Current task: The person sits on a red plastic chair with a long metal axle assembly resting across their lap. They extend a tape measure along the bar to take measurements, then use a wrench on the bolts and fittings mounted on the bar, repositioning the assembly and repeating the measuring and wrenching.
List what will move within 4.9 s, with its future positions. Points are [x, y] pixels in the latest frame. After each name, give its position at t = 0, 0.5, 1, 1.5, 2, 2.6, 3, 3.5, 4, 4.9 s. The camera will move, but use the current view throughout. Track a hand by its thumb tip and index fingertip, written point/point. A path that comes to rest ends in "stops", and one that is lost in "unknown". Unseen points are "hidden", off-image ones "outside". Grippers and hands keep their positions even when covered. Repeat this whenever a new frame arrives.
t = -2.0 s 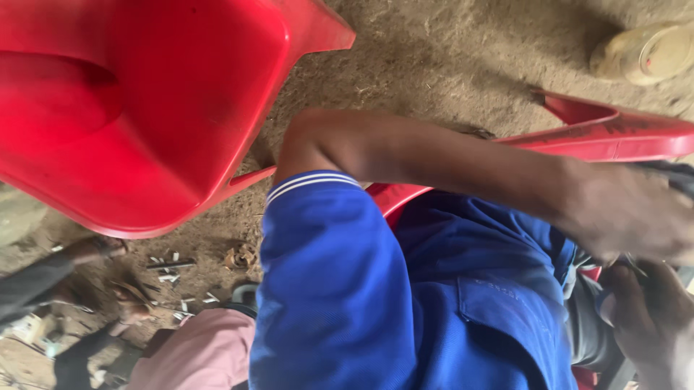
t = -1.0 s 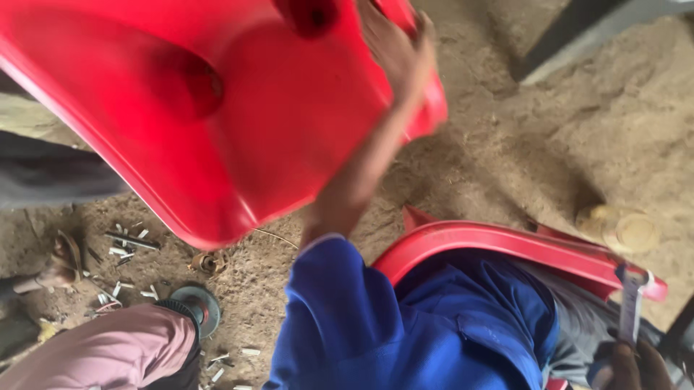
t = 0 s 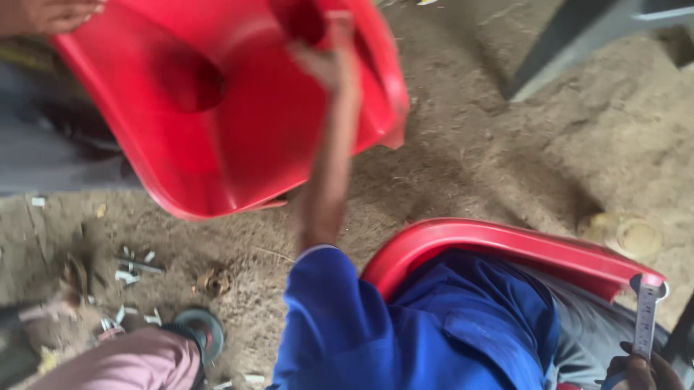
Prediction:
red plastic chair: [249, 97] [464, 112] [464, 112] [464, 112] [464, 112] hidden hidden hidden hidden hidden
steel wrenches: [645, 323] [584, 363] [569, 372] [572, 376] outside outside outside outside outside outside
round blue and white tape measure: [615, 382] outside outside outside outside outside outside outside outside outside
right hand: [630, 338]/[621, 333] outside/[563, 386] outside outside outside outside outside outside outside outside

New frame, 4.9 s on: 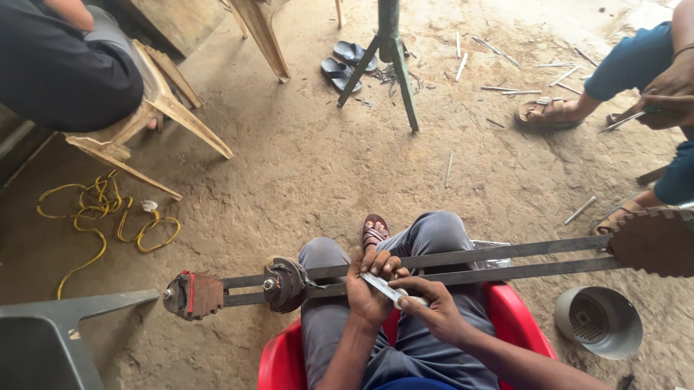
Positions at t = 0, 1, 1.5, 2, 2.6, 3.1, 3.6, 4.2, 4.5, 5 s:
steel wrenches: [380, 286] [362, 284] [372, 284] [395, 294] [412, 310] [417, 315] [413, 294] [396, 293] [387, 294] [362, 279]
round blue and white tape measure: [412, 303] [391, 321] [395, 313] [418, 291] [439, 277] [447, 265] [437, 269] [414, 278] [410, 286] [408, 304]
left hand: [358, 248]/[366, 269] [369, 268]/[367, 257] [381, 276]/[385, 270] [415, 313]/[408, 277] [424, 318]/[427, 322] [422, 327]/[433, 331] [429, 300]/[424, 289] [386, 270]/[401, 271] [363, 264]/[389, 259] [328, 247]/[347, 251]
right hand: [400, 302]/[395, 281] [377, 334]/[373, 310] [391, 333]/[384, 298] [411, 312]/[412, 275] [424, 291]/[433, 260] [440, 266]/[438, 255] [427, 264]/[429, 261] [407, 284]/[408, 260] [402, 293]/[403, 270] [401, 310]/[398, 294]

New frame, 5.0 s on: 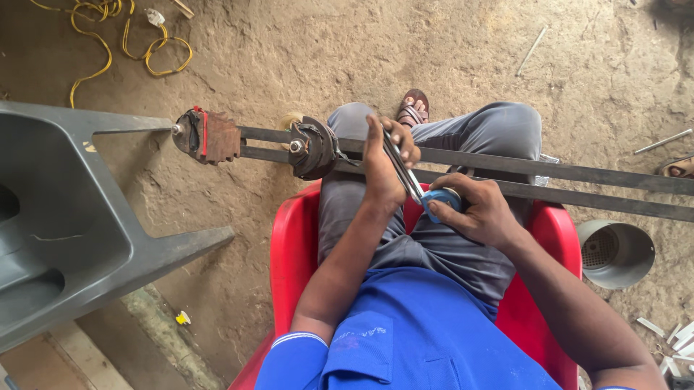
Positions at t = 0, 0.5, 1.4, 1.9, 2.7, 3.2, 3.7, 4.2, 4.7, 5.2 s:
steel wrenches: [399, 165] [380, 161] [389, 172] [386, 160] [379, 167] [392, 174] [409, 182] [402, 186] [382, 220] [390, 205]
round blue and white tape measure: [441, 203] [442, 206] [434, 218] [437, 217] hidden hidden hidden [418, 210] [408, 212] [403, 216]
left hand: [369, 119]/[389, 129] [370, 115]/[364, 138] [350, 125]/[371, 138] [331, 124]/[368, 124] [319, 115]/[350, 135] [400, 121]/[411, 138] [439, 160]/[451, 151] [419, 166]/[430, 156] [391, 190]/[410, 175] [397, 247]/[409, 178]
right hand: [432, 208]/[434, 190] [430, 214]/[434, 193] [429, 226]/[411, 209] [425, 202]/[418, 200] [415, 201]/[410, 200] [402, 213]/[407, 201] [398, 214]/[407, 201] [396, 220]/[411, 194] [391, 239]/[407, 191] [404, 240]/[401, 193]

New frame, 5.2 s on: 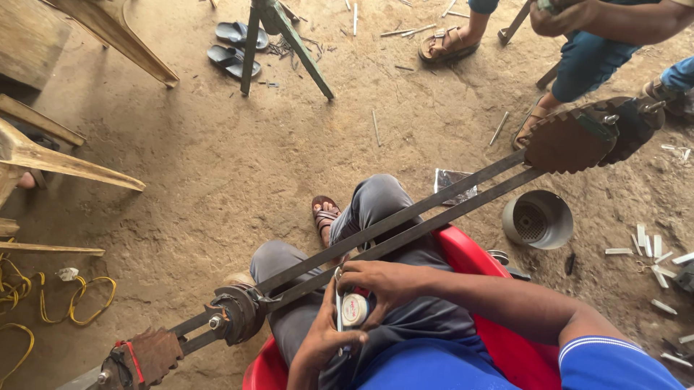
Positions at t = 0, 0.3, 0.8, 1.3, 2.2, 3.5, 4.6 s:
steel wrenches: [339, 307] [340, 306] [346, 306] [345, 293] [351, 280] [315, 267] [315, 252]
round blue and white tape measure: [354, 309] [351, 296] [360, 272] [358, 276] [367, 238] [348, 262] [351, 260]
left hand: [366, 340]/[343, 272] [356, 319]/[340, 273] [356, 313]/[360, 297] [346, 288]/[350, 283] [351, 276]/[352, 279] [323, 261]/[326, 258] [301, 238]/[316, 240]
right hand: [368, 329]/[339, 291] [365, 314]/[339, 286] [360, 292]/[348, 265] [357, 295]/[347, 269] [362, 257]/[358, 225] [347, 281]/[345, 254] [351, 275]/[341, 248]

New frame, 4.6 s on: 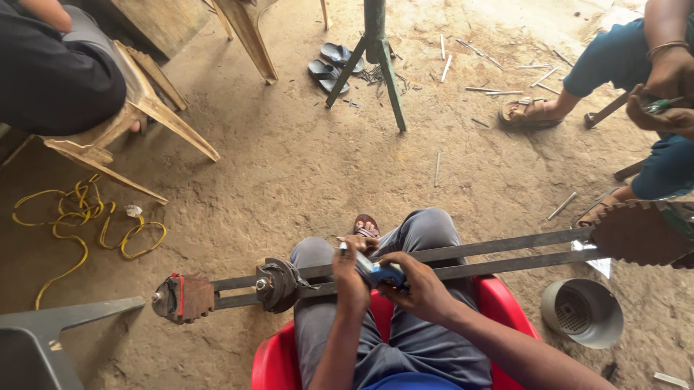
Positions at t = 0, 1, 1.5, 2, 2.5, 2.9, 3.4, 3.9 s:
steel wrenches: [356, 258] [340, 277] [337, 277] [345, 278] [347, 276] [338, 282] [337, 287] [334, 290]
round blue and white tape measure: [387, 276] [397, 298] [398, 300] [402, 302] [408, 295] [393, 296] hidden hidden
left hand: [347, 240]/[360, 247] [297, 240]/[308, 263] [283, 243]/[297, 265] [286, 244]/[306, 262] [291, 245]/[314, 261] [283, 249]/[307, 267] [313, 264]/[327, 279] [294, 269]/[317, 285]
right hand: [382, 290]/[382, 261] [386, 308]/[384, 289] [383, 309]/[378, 293] [389, 307]/[381, 293] [386, 299]/[389, 293] [382, 303]/[378, 282] [386, 303]/[391, 305] [386, 303]/[391, 299]

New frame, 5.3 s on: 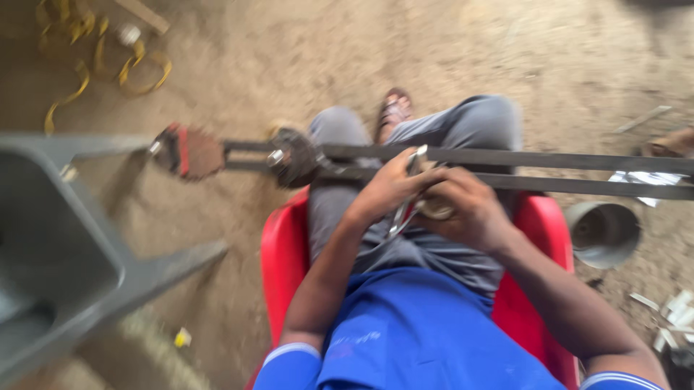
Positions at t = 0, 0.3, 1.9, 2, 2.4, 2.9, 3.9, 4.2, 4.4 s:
steel wrenches: [408, 197] [389, 161] hidden hidden hidden [350, 187] [391, 199] [396, 200] [403, 199]
round blue and white tape measure: [436, 208] [410, 207] hidden hidden [387, 177] [391, 181] [430, 195] [434, 196] [444, 189]
left hand: [434, 165]/[429, 164] [395, 162]/[401, 170] unknown
right hand: [417, 223]/[427, 195] [397, 219]/[402, 193] unknown

